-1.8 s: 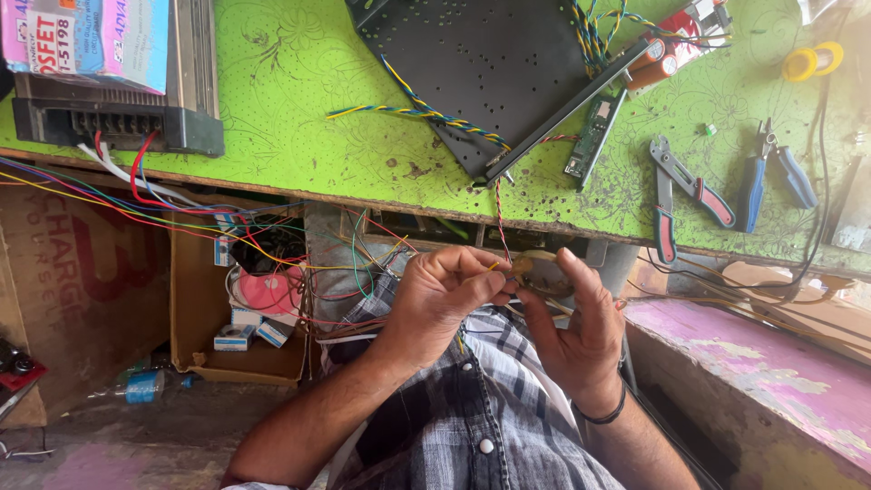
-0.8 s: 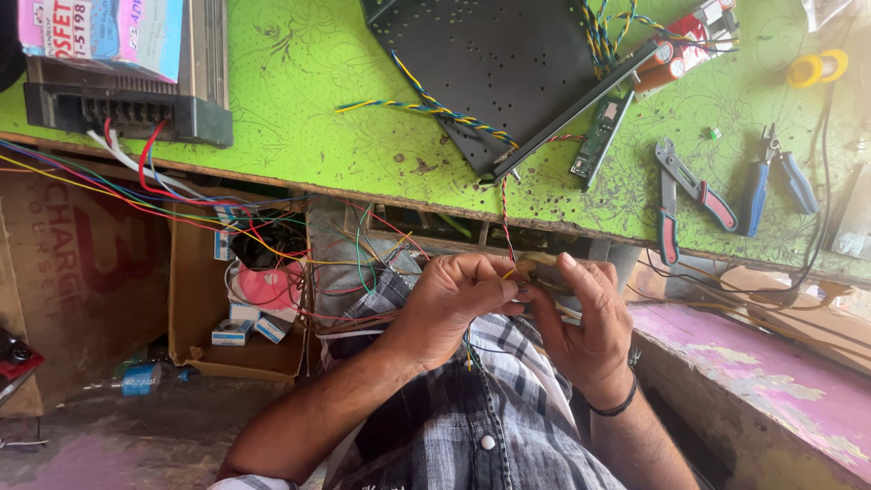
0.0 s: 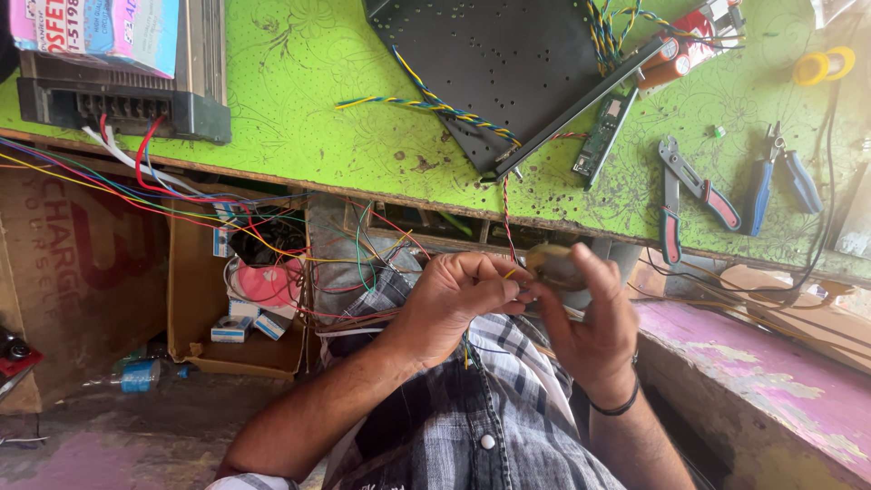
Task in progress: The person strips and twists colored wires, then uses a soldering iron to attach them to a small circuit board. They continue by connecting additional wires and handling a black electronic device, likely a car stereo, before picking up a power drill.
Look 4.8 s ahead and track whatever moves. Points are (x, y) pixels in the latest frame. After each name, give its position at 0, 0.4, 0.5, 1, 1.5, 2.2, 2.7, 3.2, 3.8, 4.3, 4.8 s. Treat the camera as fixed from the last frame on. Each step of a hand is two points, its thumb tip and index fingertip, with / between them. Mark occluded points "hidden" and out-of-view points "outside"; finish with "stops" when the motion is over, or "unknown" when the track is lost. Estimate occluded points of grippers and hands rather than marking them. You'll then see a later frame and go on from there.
small round flux tin: (555, 267) (608, 250) (700, 218) (676, 151) (690, 125) stops
small green circuit board with black faceplate: (602, 135) (602, 135) (602, 135) (602, 135) (602, 137) (524, 276) (513, 277) (535, 267) (586, 200) stops
short yellow, green and blue wire bunch: (501, 278) (488, 273) (450, 294) (418, 286) (429, 296) (469, 303) (460, 307) (482, 277) (562, 245) (556, 249) (555, 252)
left hand: (509, 284)/(503, 302) (495, 278)/(494, 293) (456, 257)/(460, 266) (422, 259)/(422, 266) (455, 276)/(456, 277) (479, 265)/(478, 269) (459, 268)/(460, 273) (475, 275)/(477, 271) (565, 238)/(554, 229) (553, 239)/(543, 233) (555, 243)/(541, 237)
right hand: (540, 283)/(583, 247) (583, 261)/(655, 231) (639, 228)/(699, 202) (646, 166)/(711, 122) (588, 184)/(618, 148) (546, 293)/(529, 277) (535, 291)/(520, 278) (553, 286)/(557, 264) (587, 238)/(608, 217) (571, 253)/(595, 225) (571, 261)/(601, 231)

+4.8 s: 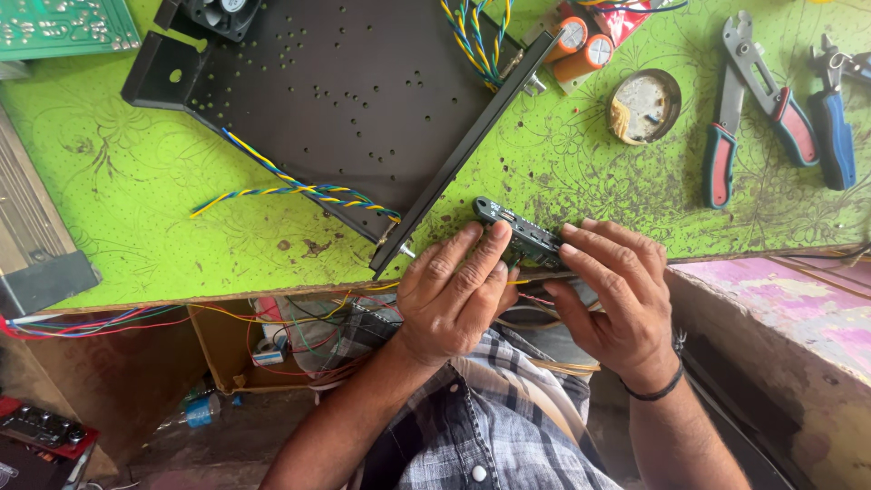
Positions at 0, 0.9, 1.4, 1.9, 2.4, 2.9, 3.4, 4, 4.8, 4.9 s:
small green circuit board with black faceplate: (521, 233) (521, 231) (539, 228) (549, 229) (555, 232) (555, 233) (556, 234) (555, 233) (545, 225) (546, 220)
short yellow, green and blue wire bunch: (514, 282) (509, 272) (522, 268) (536, 270) (543, 278) (542, 277) (544, 278) (542, 279) (532, 265) (529, 256)
blue-handled soldering iron: hidden hidden hidden outside (805, 365) (768, 344) (757, 329) (802, 337) outside outside
left hand: (515, 269)/(494, 268) (512, 266)/(494, 264) (524, 260)/(504, 259) (530, 263)/(512, 259) (536, 265)/(516, 263) (536, 263)/(519, 258) (533, 265)/(520, 263) (533, 264)/(518, 258) (528, 256)/(509, 252) (526, 252)/(506, 249)
right hand: (543, 280)/(566, 246) outside unknown

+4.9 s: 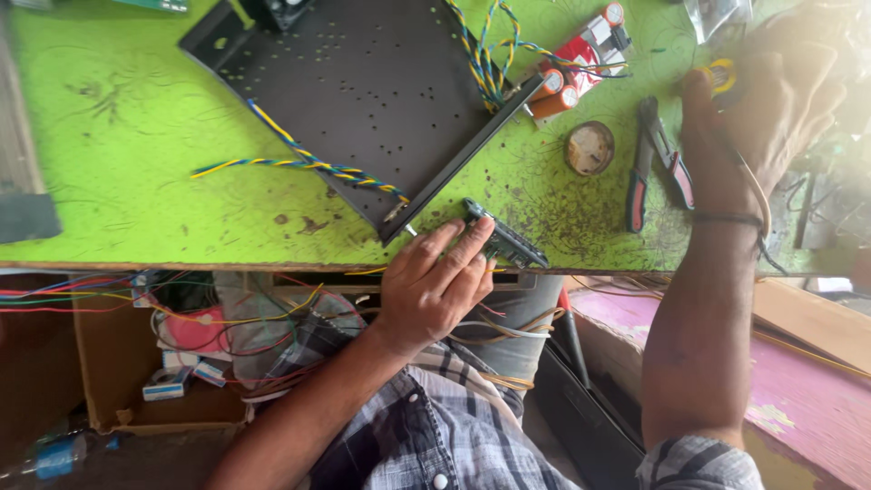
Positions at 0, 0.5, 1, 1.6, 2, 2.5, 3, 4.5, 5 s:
blue-handled soldering iron: (740, 164) (690, 203) (852, 417) (740, 356) (735, 351) (739, 349) (693, 361) (658, 327) (663, 332)
yellow solder wire spool: (717, 76) (595, 228) stops
right hand: (697, 84)/(742, 52) (574, 244)/(613, 218) (862, 450)/outside (825, 386)/(805, 375) (820, 384)/(802, 374) (821, 389)/(804, 371) (791, 412)/(780, 378) (748, 368)/(748, 334) (752, 378)/(746, 340)

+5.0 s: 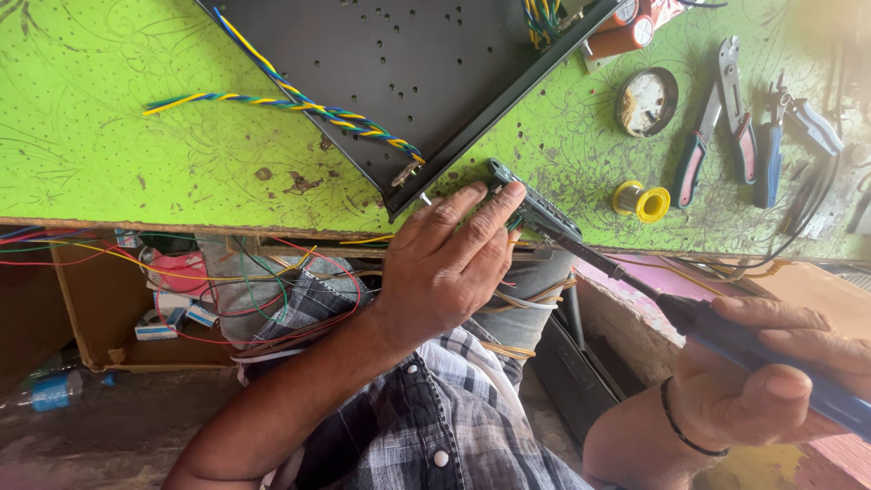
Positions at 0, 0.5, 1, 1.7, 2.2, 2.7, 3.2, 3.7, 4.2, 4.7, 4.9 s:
blue-handled soldering iron: (700, 321) (683, 309) (683, 311) (679, 307) (679, 307) (684, 311) (681, 309) (682, 309) (679, 307) (685, 311) (693, 317)
right hand: (805, 386)/(795, 338) (779, 361)/(796, 327) (778, 366)/(792, 328) (775, 359)/(794, 328) (772, 358)/(789, 324) (786, 369)/(780, 322) (778, 362)/(795, 329) (776, 365)/(788, 326) (777, 359)/(793, 327) (785, 369)/(773, 322) (791, 384)/(774, 334)

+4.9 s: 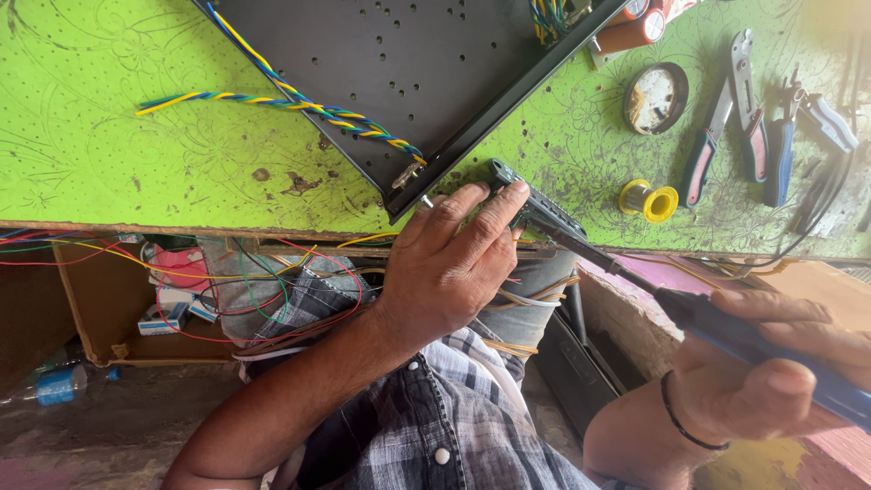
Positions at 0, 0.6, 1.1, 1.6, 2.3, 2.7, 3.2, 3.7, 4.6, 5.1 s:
small green circuit board with black faceplate: (539, 204) (538, 201) (541, 201) (542, 200) (544, 200) (544, 200) (545, 200) (543, 202) (526, 195) (519, 186)
short yellow, green and blue wire bunch: (520, 240) hidden hidden hidden hidden hidden hidden hidden (503, 224) (497, 237)
blue-handled soldering iron: (700, 316) (758, 357) (761, 302) (763, 273) (743, 262) (741, 263) (743, 264) (836, 348) (793, 351) outside
left hand: (516, 243)/(502, 236) (517, 240)/(513, 217) (514, 234)/(509, 217) (525, 233)/(524, 190) (523, 236)/(519, 207) (524, 235)/(522, 201) (522, 234)/(518, 207) (522, 233)/(515, 205) (488, 229)/(497, 208) (507, 210)/(510, 176)
right hand: (799, 385)/(782, 333) outside/(842, 385) outside/(839, 324) outside/(833, 286) outside/(814, 270) outside/(808, 268) outside/(813, 271) outside (844, 412)/(817, 373) outside

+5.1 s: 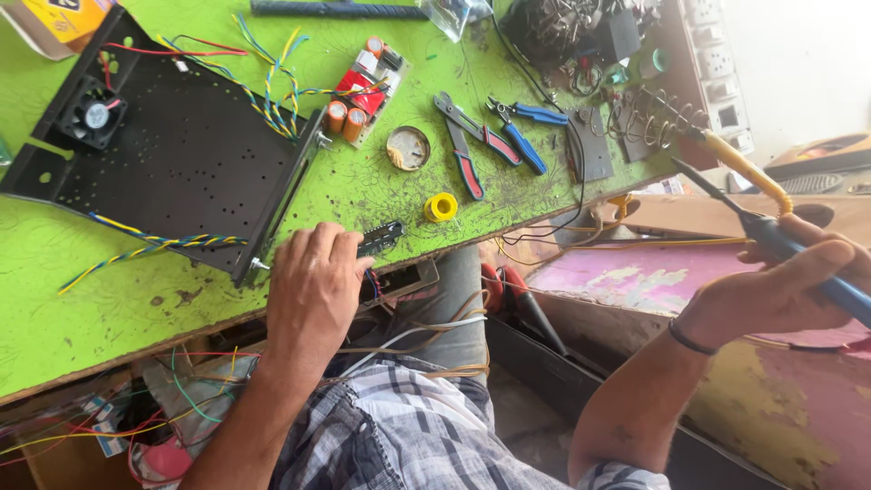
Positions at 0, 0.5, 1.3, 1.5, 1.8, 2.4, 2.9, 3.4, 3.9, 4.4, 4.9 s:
small green circuit board with black faceplate: (370, 241) (277, 271) (266, 396) (264, 401) (266, 387) (269, 359) (263, 358) (256, 359) (267, 378) (267, 417) (253, 459)
short yellow, green and blue wire bunch: (373, 283) (352, 308) (299, 389) (300, 395) (295, 387) (300, 367) (302, 363) (324, 368) (313, 370) (317, 371) (287, 425)
left hand: (371, 261)/(359, 237) (269, 286)/(290, 255) (251, 401)/(266, 372) (252, 406)/(266, 374) (262, 404)/(269, 364) (298, 375)/(284, 353) (295, 366)/(276, 350) (305, 368)/(276, 357) (311, 376)/(280, 363) (298, 403)/(275, 402) (280, 454)/(262, 450)
right hand: (836, 247)/(796, 235) (638, 204)/(634, 180) (309, 380)/(297, 370) (310, 385)/(294, 374) (309, 387)/(298, 375) (314, 395)/(316, 366) (316, 376)/(328, 362) (317, 368)/(334, 364) (326, 358)/(344, 393) (329, 369)/(328, 361) (306, 417)/(300, 400)

